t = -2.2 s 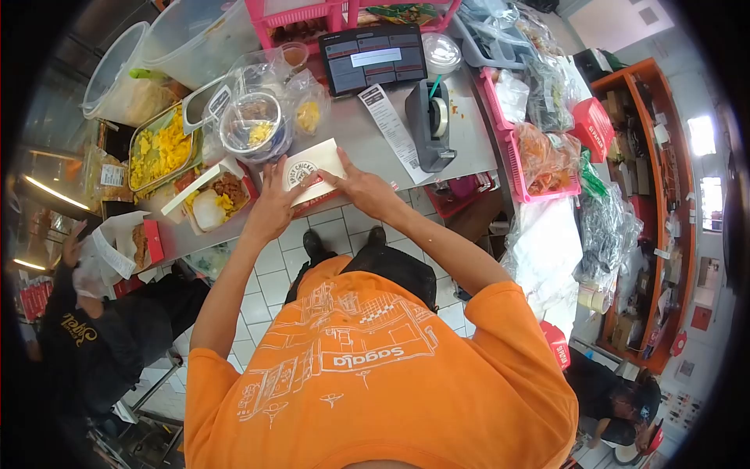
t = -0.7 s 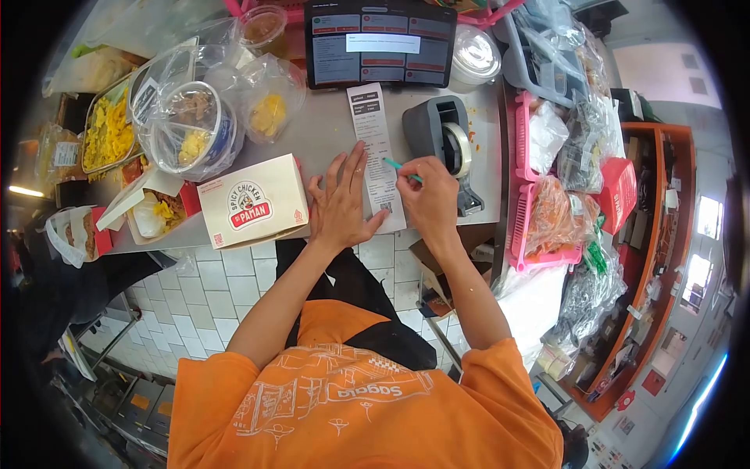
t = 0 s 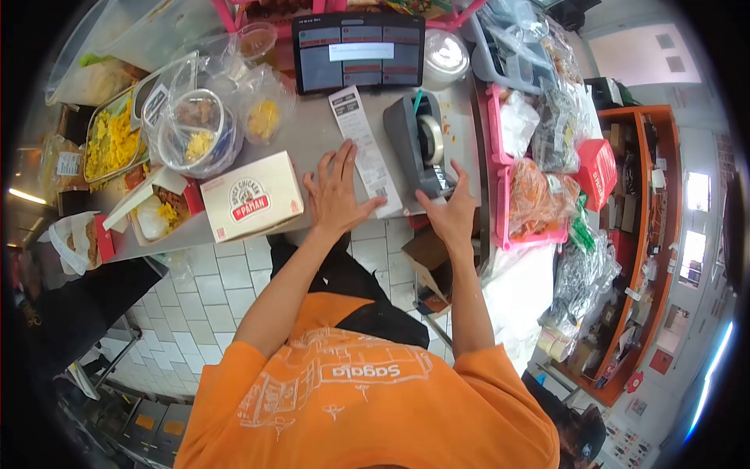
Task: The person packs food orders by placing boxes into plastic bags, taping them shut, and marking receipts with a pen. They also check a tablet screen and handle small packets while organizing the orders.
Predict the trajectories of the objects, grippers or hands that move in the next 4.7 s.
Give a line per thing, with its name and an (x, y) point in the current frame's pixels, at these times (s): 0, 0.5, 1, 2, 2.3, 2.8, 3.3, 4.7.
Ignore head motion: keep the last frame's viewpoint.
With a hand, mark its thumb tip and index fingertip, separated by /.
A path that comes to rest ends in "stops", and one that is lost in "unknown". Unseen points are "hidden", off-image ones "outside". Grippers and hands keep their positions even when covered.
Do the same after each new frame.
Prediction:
white and red chicken box: (252, 196) (261, 195) (272, 183) (264, 191) (264, 191) (264, 191) (261, 189) (294, 203)
white and red chicken box: (158, 206) (158, 206) (158, 206) (154, 208) (159, 204) (175, 199) (164, 205) (255, 188)
left hand: (382, 206)/(355, 151) (273, 244)/(259, 182) (287, 215)/(266, 176) (109, 229)/(102, 214) (120, 235)/(115, 213) (157, 233)/(154, 205) (160, 243)/(140, 207) (267, 231)/(243, 185)
right hand: (421, 192)/(462, 157) (417, 172)/(430, 176) (394, 217)/(394, 223) (155, 199)/(148, 178) (176, 210)/(151, 192) (175, 222)/(148, 203) (177, 235)/(184, 198) (261, 218)/(275, 211)

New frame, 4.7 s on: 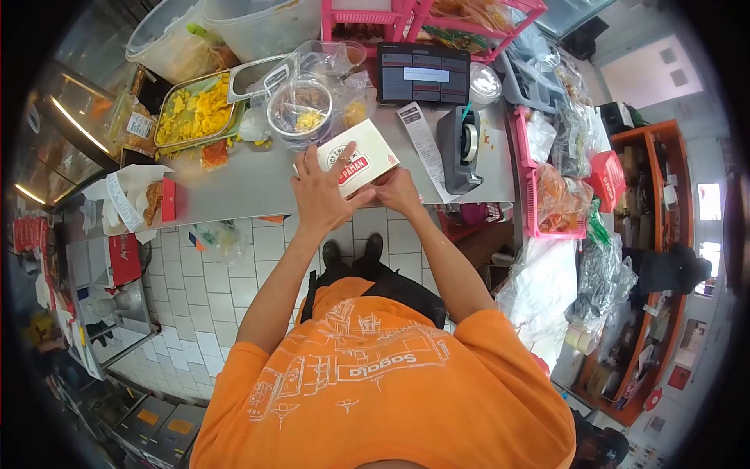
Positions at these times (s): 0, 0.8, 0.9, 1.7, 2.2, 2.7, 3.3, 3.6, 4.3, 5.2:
white and red chicken box: (373, 184) (342, 174) (342, 174) (342, 174) (342, 174) (342, 174) (342, 174) hidden hidden hidden
clear plastic carrier bag: hidden (562, 287) (558, 289) (557, 295) (577, 312) (516, 326) (309, 295) (277, 250) (216, 249) (234, 234)
left hand: (366, 188)/(356, 148) (536, 311)/(553, 300) (549, 296)/(558, 291) (535, 295)/(558, 297) (547, 313)/(556, 288) (472, 364)/(482, 333) (238, 309)/(229, 289) (227, 297)/(244, 281) (189, 315)/(188, 326) (173, 273)/(163, 280)
right hand: (360, 180)/(366, 180) (529, 317)/(537, 305) (542, 309)/(552, 299) (542, 329)/(538, 323) (636, 322)/(630, 317) (587, 257)/(573, 244) (420, 188)/(430, 159) (395, 138)/(411, 111) (291, 154)/(304, 156) (296, 181)/(301, 178)

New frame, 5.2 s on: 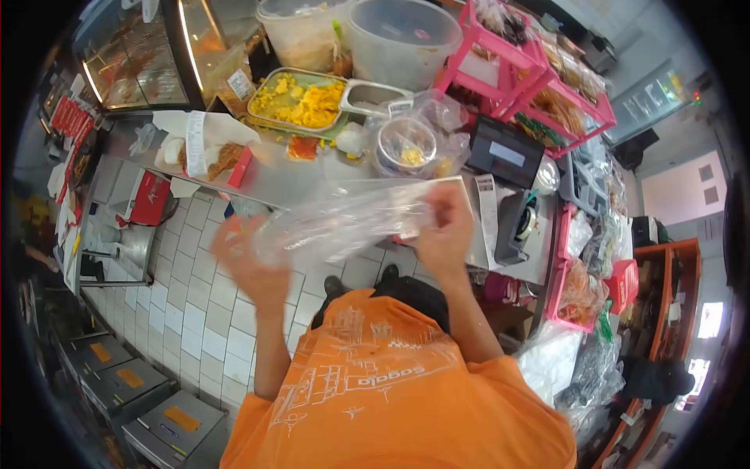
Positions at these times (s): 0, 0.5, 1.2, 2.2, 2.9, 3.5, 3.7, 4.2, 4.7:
white and red chicken box: (428, 209) (428, 209) (428, 209) (428, 209) (428, 209) (428, 209) (426, 209) (371, 225) (308, 169)
clear plastic carrier bag: (346, 223) (335, 208) (325, 208) (319, 216) (388, 246) (384, 231) (315, 239) (233, 205) (272, 197)
left hand: (249, 231)/(238, 233) (262, 212)/(253, 197) (243, 228)/(233, 234) (289, 233)/(301, 220) (348, 228)/(345, 214) (299, 228)/(296, 233) (215, 185)/(219, 182) (286, 192)/(292, 153) (255, 270)/(254, 267)
right hand: (421, 203)/(428, 201) (419, 194)/(417, 177) (417, 162)/(427, 148) (386, 188)/(394, 206) (423, 220)/(447, 212) (429, 195)/(469, 194) (438, 239)/(428, 195) (357, 221)/(341, 184) (306, 145)/(299, 166)

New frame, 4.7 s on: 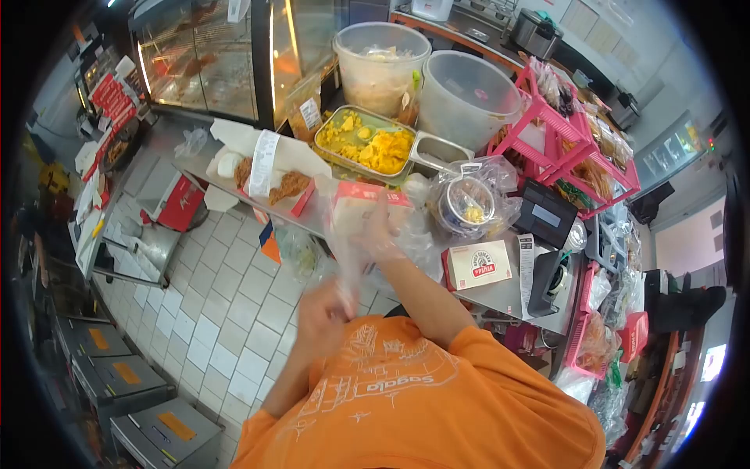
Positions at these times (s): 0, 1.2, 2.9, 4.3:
white and red chicken box: (479, 264) (368, 186) (503, 276) (503, 276)
clear plastic carrier bag: (373, 240) (316, 215) (475, 266) (508, 271)
left hand: (345, 307)/(346, 305) (288, 221)/(284, 192) (434, 260)/(417, 220) (486, 237)/(482, 224)
right hand: (383, 191)/(366, 208) (359, 214)/(367, 181) (607, 293)/(608, 290) (621, 294)/(620, 271)

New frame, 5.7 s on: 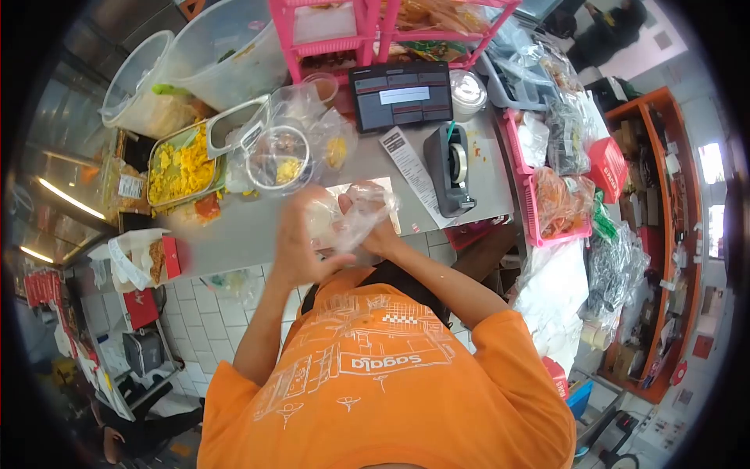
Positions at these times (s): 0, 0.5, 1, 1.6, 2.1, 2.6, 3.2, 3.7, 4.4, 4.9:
white and red chicken box: (361, 211) (334, 213) (269, 273) (189, 274) (207, 245) (223, 242) (217, 230) (228, 231) (226, 246) (220, 246)
white and red chicken box: hidden hidden (323, 268) (227, 279) hidden hidden hidden hidden hidden hidden
clear plastic carrier bag: (349, 219) (325, 233) (279, 275) (201, 278) (216, 247) (231, 242) (228, 238) (234, 236) (229, 240) (223, 235)
left hand: (348, 248)/(325, 198) (317, 223)/(314, 222) (225, 296)/(220, 277) (169, 293)/(162, 281) (213, 243)/(203, 238) (231, 237)/(228, 223) (240, 238)/(230, 219) (235, 235)/(234, 227) (218, 238)/(215, 223) (211, 247)/(211, 238)
right hand: (344, 219)/(342, 200) (382, 258)/(373, 231) (292, 261)/(274, 238) (184, 224)/(197, 223) (251, 126)/(255, 121) (193, 119)/(196, 114) (230, 223)/(235, 220) (256, 217)/(257, 215) (230, 227)/(229, 223) (230, 227)/(231, 220)

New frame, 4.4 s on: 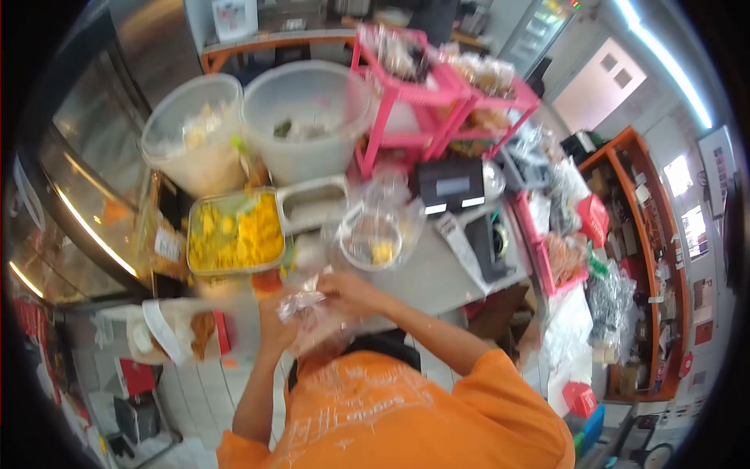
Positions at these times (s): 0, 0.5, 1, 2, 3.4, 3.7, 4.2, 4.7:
white and red chicken box: (319, 322) (318, 322) (306, 309) (307, 308) (326, 311) (326, 311) (323, 318) (335, 316)
printed paper receipt: (462, 251) (462, 251) (462, 251) (462, 251) (482, 249) (460, 278) (322, 316) (334, 316)
left hand: (310, 315)/(305, 299) (320, 323)/(324, 314) (317, 309)/(313, 302) (318, 310)/(315, 305) (489, 236)/(467, 218) (469, 275)/(447, 254) (301, 324)/(297, 316) (324, 329)/(307, 323)
right hand: (323, 303)/(322, 299) (321, 304)/(321, 297) (325, 298)/(325, 293) (326, 301)/(328, 296) (530, 248)/(512, 242) (479, 241)/(456, 233) (354, 298)/(351, 290) (456, 220)/(471, 201)

